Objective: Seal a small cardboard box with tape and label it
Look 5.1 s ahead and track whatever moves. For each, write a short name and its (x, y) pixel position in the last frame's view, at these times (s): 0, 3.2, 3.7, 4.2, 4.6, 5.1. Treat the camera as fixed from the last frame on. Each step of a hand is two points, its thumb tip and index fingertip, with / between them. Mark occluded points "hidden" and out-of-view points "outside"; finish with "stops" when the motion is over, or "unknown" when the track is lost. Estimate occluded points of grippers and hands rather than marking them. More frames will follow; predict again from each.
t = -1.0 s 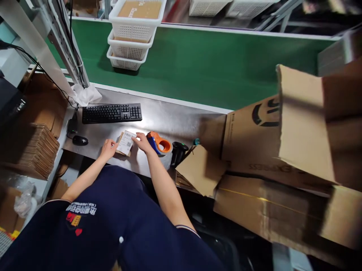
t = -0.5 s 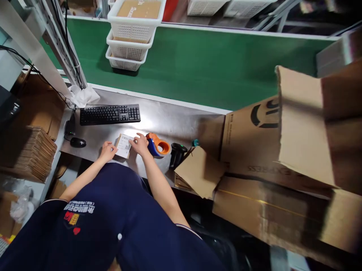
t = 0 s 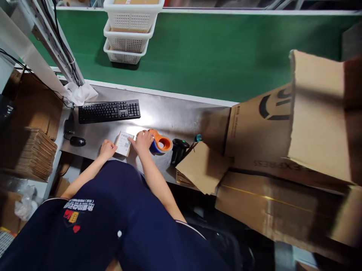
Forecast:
small silvery plastic bag: hidden hidden (140, 151) (119, 147) (126, 141) (121, 142)
left hand: (115, 147)/(114, 149) (278, 128)/(258, 118) (144, 146)/(140, 147) (117, 148)/(113, 146) (119, 147)/(117, 150) (123, 153)/(126, 136)

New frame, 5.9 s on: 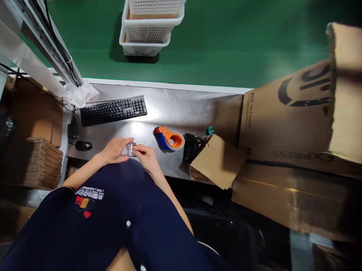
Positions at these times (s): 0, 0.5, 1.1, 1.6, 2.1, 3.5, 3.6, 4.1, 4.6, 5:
small silvery plastic bag: (128, 150) (129, 147) (118, 134) stops
small white paper label: hidden hidden (132, 138) (132, 144) (133, 146) (132, 146) (133, 145) (139, 150) (142, 152) (139, 140)
left hand: (127, 155)/(133, 141) (126, 151)/(133, 139) (128, 139)/(125, 134) (132, 143)/(123, 140) (131, 147)/(129, 145) (133, 146)/(126, 149) (133, 145)/(127, 149) (139, 148)/(138, 144) (142, 152)/(136, 149) (138, 141)/(129, 145)
right hand: (130, 151)/(130, 152) (131, 146)/(133, 148) (134, 139)/(139, 138) (131, 148)/(132, 142) (136, 148)/(132, 151) (134, 146)/(139, 140) (135, 143)/(140, 141) (138, 143)/(138, 145) (140, 144)/(141, 145) (147, 141)/(148, 139)

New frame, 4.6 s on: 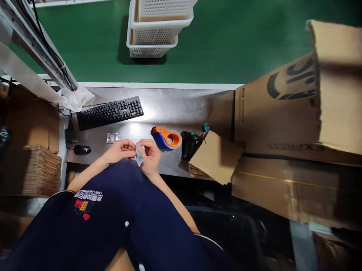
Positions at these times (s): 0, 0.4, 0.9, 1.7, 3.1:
small white paper label: (139, 154) (136, 142) (136, 142) (132, 144) (136, 143)
left hand: (139, 155)/(134, 151) (135, 143)/(126, 147) (134, 151)/(128, 151) (133, 149)/(128, 151) (134, 144)/(136, 146)
right hand: (137, 146)/(138, 147) (144, 142)/(145, 140) (137, 144)/(141, 143) (130, 150)/(129, 148) (136, 146)/(133, 145)

